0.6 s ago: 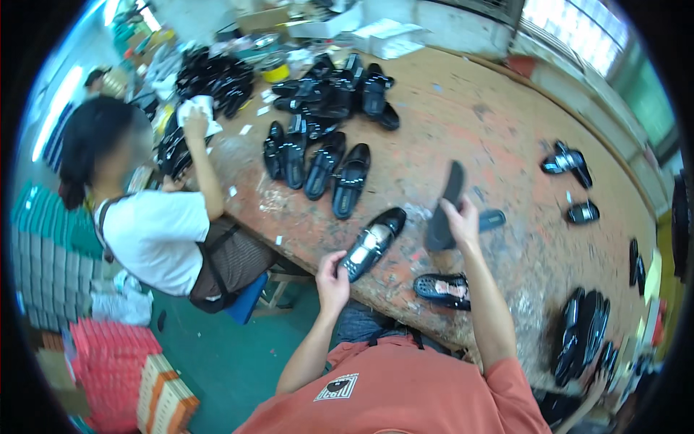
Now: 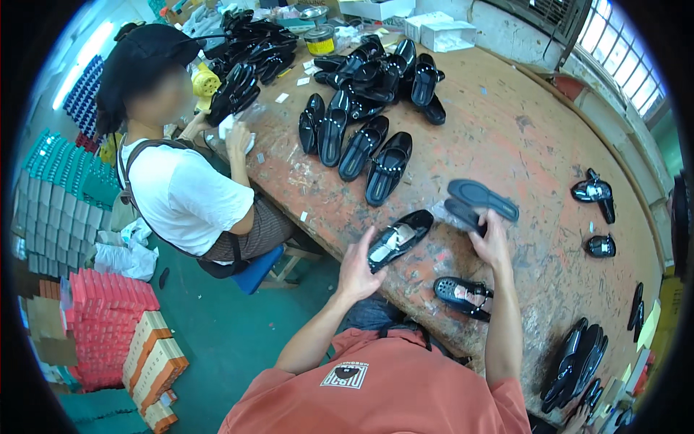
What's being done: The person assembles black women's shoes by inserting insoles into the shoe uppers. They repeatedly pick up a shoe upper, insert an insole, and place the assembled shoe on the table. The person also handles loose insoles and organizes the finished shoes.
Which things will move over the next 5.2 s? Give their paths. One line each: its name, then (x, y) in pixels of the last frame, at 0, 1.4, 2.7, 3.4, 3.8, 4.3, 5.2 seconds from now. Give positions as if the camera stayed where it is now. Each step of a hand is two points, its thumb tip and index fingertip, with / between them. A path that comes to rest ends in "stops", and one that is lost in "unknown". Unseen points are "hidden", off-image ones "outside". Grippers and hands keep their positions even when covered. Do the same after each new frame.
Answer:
black patent shoe with studded strap: (398, 240) (453, 248) stops
black patent shoe with studded strap: (466, 297) (447, 302) (454, 304) (456, 303) (458, 306) (456, 308) (403, 248)
black insole: (466, 217) (447, 299) (461, 305) (461, 305) (457, 306) (452, 307) (397, 248)
left hand: (384, 269)/(369, 227) (407, 294)/(409, 277) (419, 314)/(448, 305) (410, 317)/(444, 308) (432, 328)/(464, 316) (421, 309)/(444, 278) (378, 237)/(382, 233)
right hand: (474, 230)/(487, 223) (456, 313)/(458, 303) (471, 313)/(488, 299) (458, 330)/(485, 295) (456, 328)/(485, 290) (454, 328)/(477, 295) (474, 309)/(492, 286)

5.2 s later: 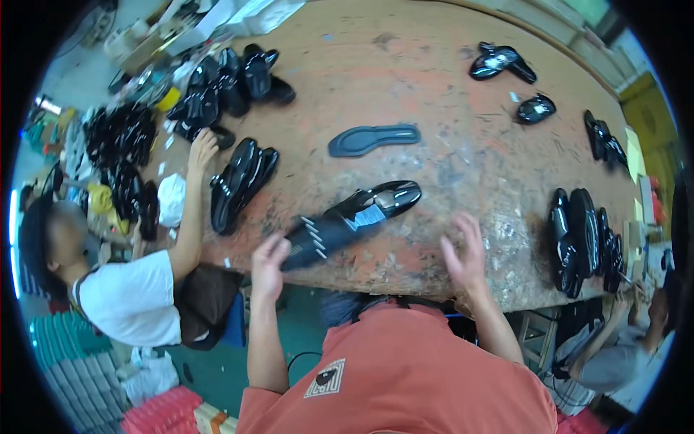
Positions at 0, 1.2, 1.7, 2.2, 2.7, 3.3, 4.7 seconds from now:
black patent shoe with studded strap: (377, 204) (281, 182) (279, 186) (290, 196) (292, 194) (281, 212) (281, 212)
black patent shoe with studded strap: (323, 235) (250, 184) stops
black insole: (317, 239) (247, 194) (247, 194) (247, 194) (247, 194) (247, 194) hidden
black insole: (374, 139) (413, 215) (392, 216) (328, 187) (336, 189) (342, 187) (333, 201)
left hand: (295, 239)/(299, 232) (291, 211)/(272, 202) (295, 225)/(288, 222) (309, 240)/(297, 242) (314, 242)/(306, 239) (278, 338)/(266, 325) outside
right hand: (431, 251)/(434, 220) (418, 232)/(417, 211) (402, 236)/(400, 217) (329, 237)/(327, 214) (341, 240)/(342, 213) (347, 233)/(351, 207) (335, 319)/(338, 304)

